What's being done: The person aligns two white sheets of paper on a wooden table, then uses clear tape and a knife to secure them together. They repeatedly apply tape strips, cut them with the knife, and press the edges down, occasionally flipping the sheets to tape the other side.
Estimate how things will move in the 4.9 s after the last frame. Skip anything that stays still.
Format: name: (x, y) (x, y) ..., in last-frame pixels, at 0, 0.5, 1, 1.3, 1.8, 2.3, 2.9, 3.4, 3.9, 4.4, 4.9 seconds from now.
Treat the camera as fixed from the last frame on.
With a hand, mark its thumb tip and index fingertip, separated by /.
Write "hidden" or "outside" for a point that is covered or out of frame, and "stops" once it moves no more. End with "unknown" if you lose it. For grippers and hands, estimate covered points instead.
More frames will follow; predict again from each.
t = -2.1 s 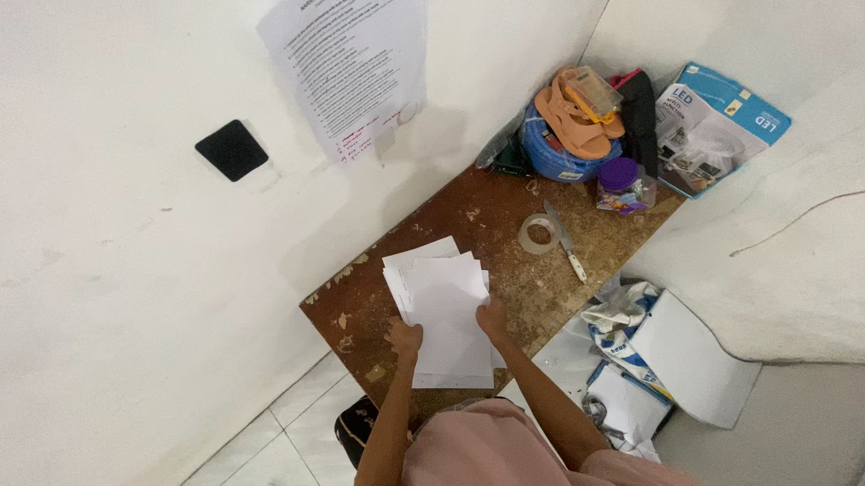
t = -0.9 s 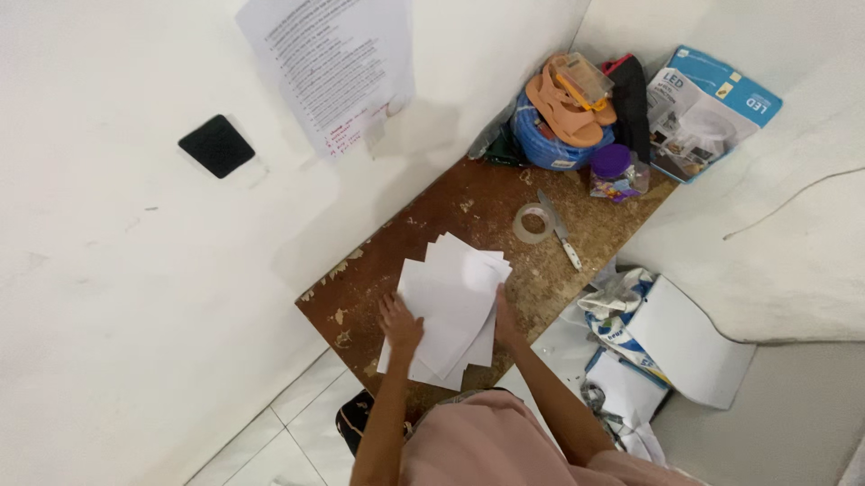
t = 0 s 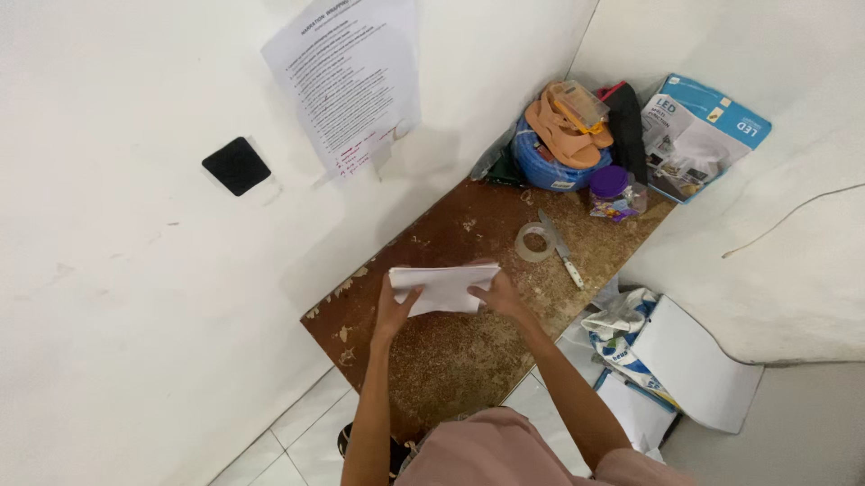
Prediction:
stack of white paper: (443, 288) (430, 282) (435, 314) (434, 319) (392, 321) (403, 308) (431, 273) (456, 256) (480, 245) stops
white paper sheet: hidden hidden hidden hidden hidden (432, 350) (472, 299) (511, 248) (477, 293) (440, 347) (434, 328)
left hand: (419, 287)/(402, 268) (404, 300)/(395, 289) (407, 318)/(404, 319) (401, 323)/(397, 331) (391, 351)/(385, 346) (388, 356)/(388, 345) (434, 290)/(430, 283) (466, 234)/(453, 219) (448, 272)/(439, 286) (390, 314)/(373, 325) (356, 322)/(349, 312)
right hand: (470, 286)/(471, 273) (455, 295)/(458, 287) (458, 296)/(473, 307) (461, 301)/(469, 302) (454, 329)/(458, 330) (461, 351)/(467, 345) (502, 305)/(506, 307) (540, 253)/(539, 257) (516, 302)/(514, 304) (478, 348)/(482, 353) (471, 383)/(478, 381)

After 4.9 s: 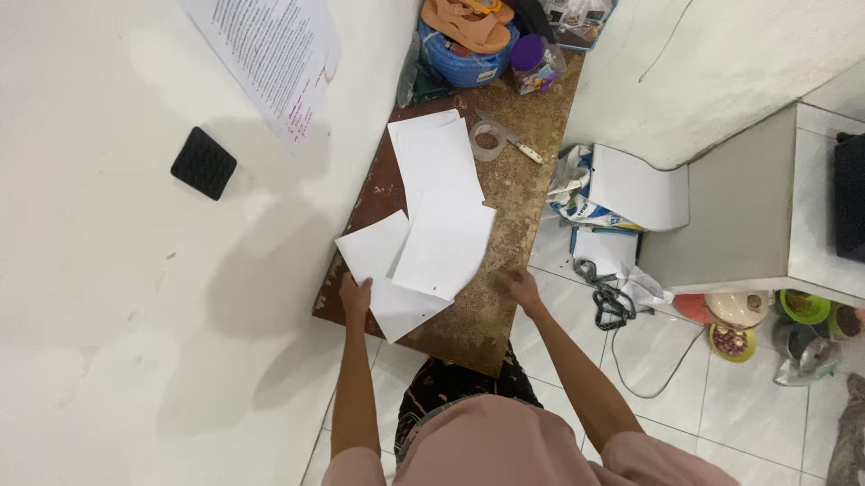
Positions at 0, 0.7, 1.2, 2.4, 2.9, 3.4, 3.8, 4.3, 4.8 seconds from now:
white paper sheet: (443, 246) (419, 262) (415, 269) (409, 279) (438, 284) (415, 248) (393, 245) (428, 270) (433, 283)
white paper sheet: (383, 273) (379, 284) (378, 298) (381, 286) (406, 274) (406, 246) (383, 243) (405, 270) (405, 279)
left hand: (370, 276)/(358, 271) (383, 298)/(371, 288) (334, 328)/(344, 311) (424, 276)/(420, 271) (441, 264)/(440, 260) (450, 257)/(453, 257) (433, 257)/(436, 254) (429, 236)/(426, 234) (436, 238)/(435, 237)
right hand: (499, 274)/(503, 270) (449, 292)/(453, 292) (429, 305)/(428, 286) (435, 279)/(432, 273) (449, 269)/(451, 247) (457, 263)/(461, 242) (450, 253)/(442, 251) (446, 244)/(447, 230) (441, 242)/(446, 226)

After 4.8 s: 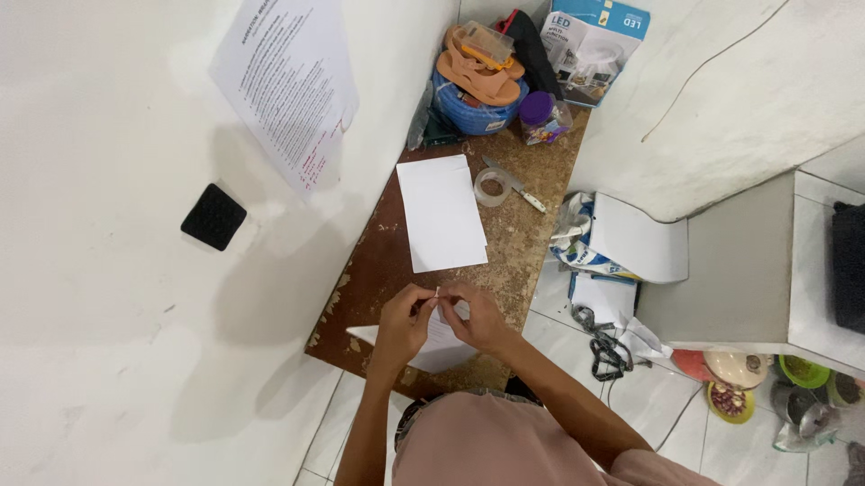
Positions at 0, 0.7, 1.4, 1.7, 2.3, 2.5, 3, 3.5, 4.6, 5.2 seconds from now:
white paper sheet: (430, 343) (412, 319) (462, 323) (456, 307) (427, 334) (424, 326) (463, 313) stops
white paper sheet: (403, 337) (378, 324) hidden hidden hidden hidden (394, 321) stops
left hand: (436, 299)/(435, 298) (411, 290)/(409, 291) (426, 274)/(423, 267) (422, 298)/(419, 283) (380, 314)/(391, 317) (370, 314)/(383, 316) (395, 357)/(408, 362) (403, 336)/(403, 313) (436, 370)/(427, 330) (438, 377)/(429, 331)
right hand: (440, 301)/(446, 288) (455, 308)/(460, 294) (474, 320)/(472, 312) (460, 303)/(468, 308) (452, 320)/(459, 323) (462, 314)/(464, 320) (495, 313)/(497, 308) (503, 325)/(507, 320) (470, 339)/(481, 305) (470, 337)/(481, 302)

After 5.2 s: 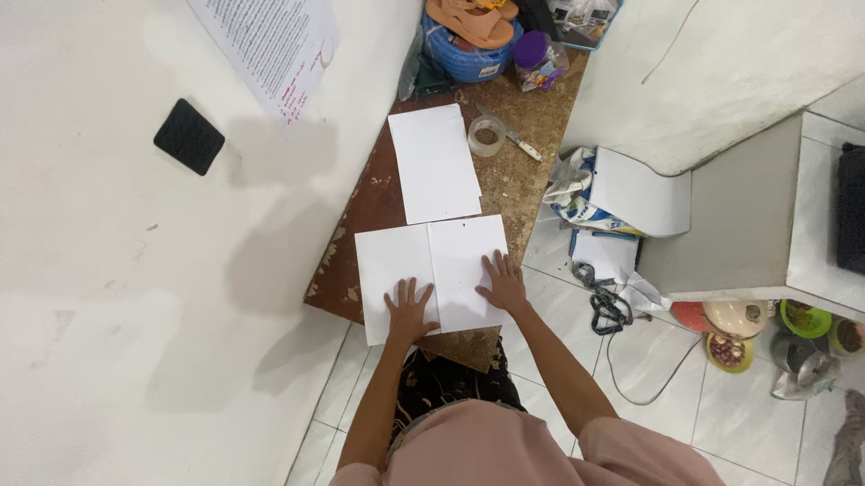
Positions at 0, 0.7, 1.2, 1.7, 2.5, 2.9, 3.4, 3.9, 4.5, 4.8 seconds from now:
stack of white paper: (434, 163) (438, 158) (437, 138) (453, 133) (466, 137) (461, 143) (443, 139) stops
roll of clear tape: (487, 135) (487, 135) (487, 135) (527, 124) (554, 159) (548, 159) (510, 172) (473, 182) stops
left hand: (442, 327)/(432, 283) (435, 229)/(422, 209) (444, 189)/(426, 164) (478, 178)/(444, 157) (440, 138)/(408, 103) (432, 141)/(419, 142) (420, 179)/(384, 161) (429, 301)/(404, 254) (424, 292)/(402, 248) (423, 289)/(400, 247)
right hand: (473, 287)/(482, 252) (469, 227)/(473, 201) (480, 153)/(488, 127) (524, 141)/(528, 128) (550, 176)/(558, 166) (545, 176)/(550, 165) (511, 187)/(512, 175) (459, 238)/(471, 203) (446, 303)/(452, 263) (446, 302)/(450, 262)

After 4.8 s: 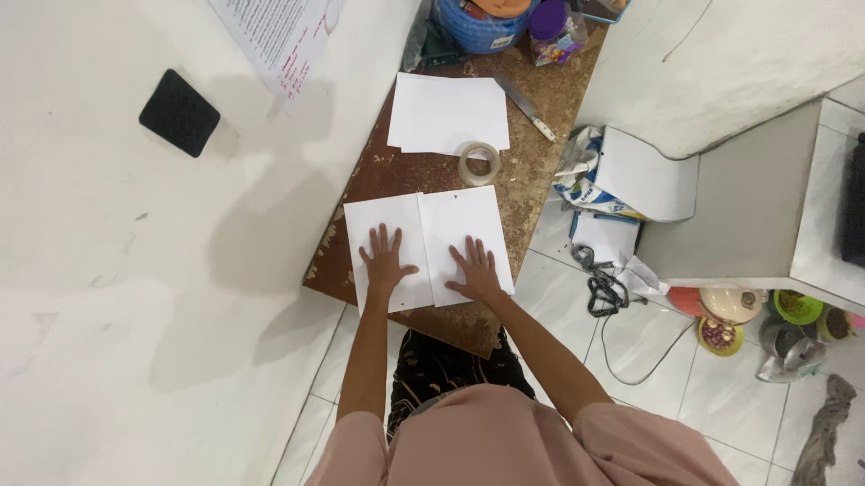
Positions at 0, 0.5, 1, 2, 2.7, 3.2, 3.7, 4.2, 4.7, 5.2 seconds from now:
roll of clear tape: (477, 163) (477, 163) (477, 163) (477, 163) (477, 163) (476, 162) (461, 175) (492, 243) (518, 233) (528, 227)
left hand: (419, 272)/(398, 228) (417, 274)/(398, 230) (416, 276)/(396, 230) (427, 283)/(417, 233) (426, 281)/(415, 233) (418, 274)/(404, 234) (436, 225)/(407, 192) (484, 270)/(476, 226) (504, 250)/(478, 212) (512, 230)/(494, 197)
right hand: (442, 286)/(449, 245) (443, 282)/(448, 242) (442, 280)/(448, 240) (440, 279)/(448, 239) (442, 274)/(451, 236) (473, 187)/(475, 164) (472, 200)/(470, 193) (514, 262)/(530, 205) (535, 271)/(550, 201) (565, 234)/(560, 201)

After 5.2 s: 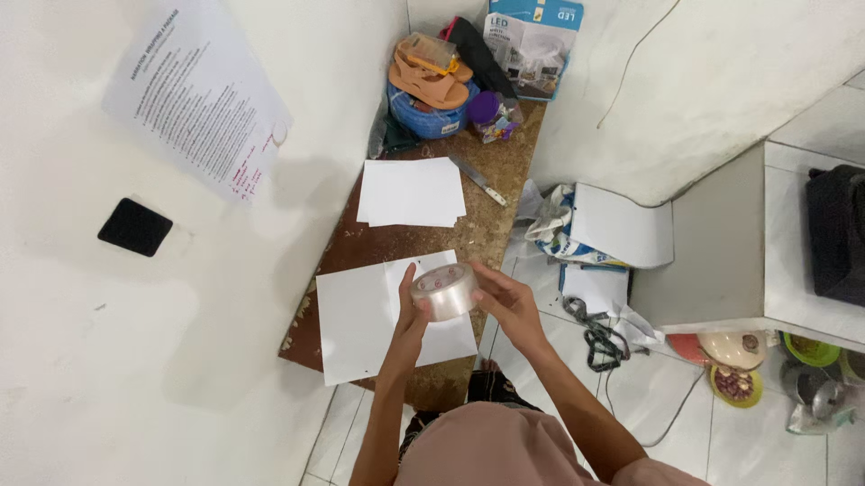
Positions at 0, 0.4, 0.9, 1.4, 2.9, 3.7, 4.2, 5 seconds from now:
roll of clear tape: (445, 292) (460, 303) (461, 291) (470, 287) (474, 293) (471, 291) (469, 292) (457, 289)
left hand: (423, 297)/(414, 267) (422, 293)/(435, 270) (481, 326)/(447, 269) (495, 326)/(439, 259) (503, 326)/(449, 266) (501, 323)/(446, 267) (498, 321)/(442, 270) (487, 312)/(429, 272)
right hand: (475, 296)/(474, 265) (486, 312)/(476, 290) (488, 312)/(482, 303) (492, 313)/(487, 304) (497, 300)/(482, 296) (501, 299)/(480, 292) (502, 297)/(478, 291) (482, 305)/(482, 282)

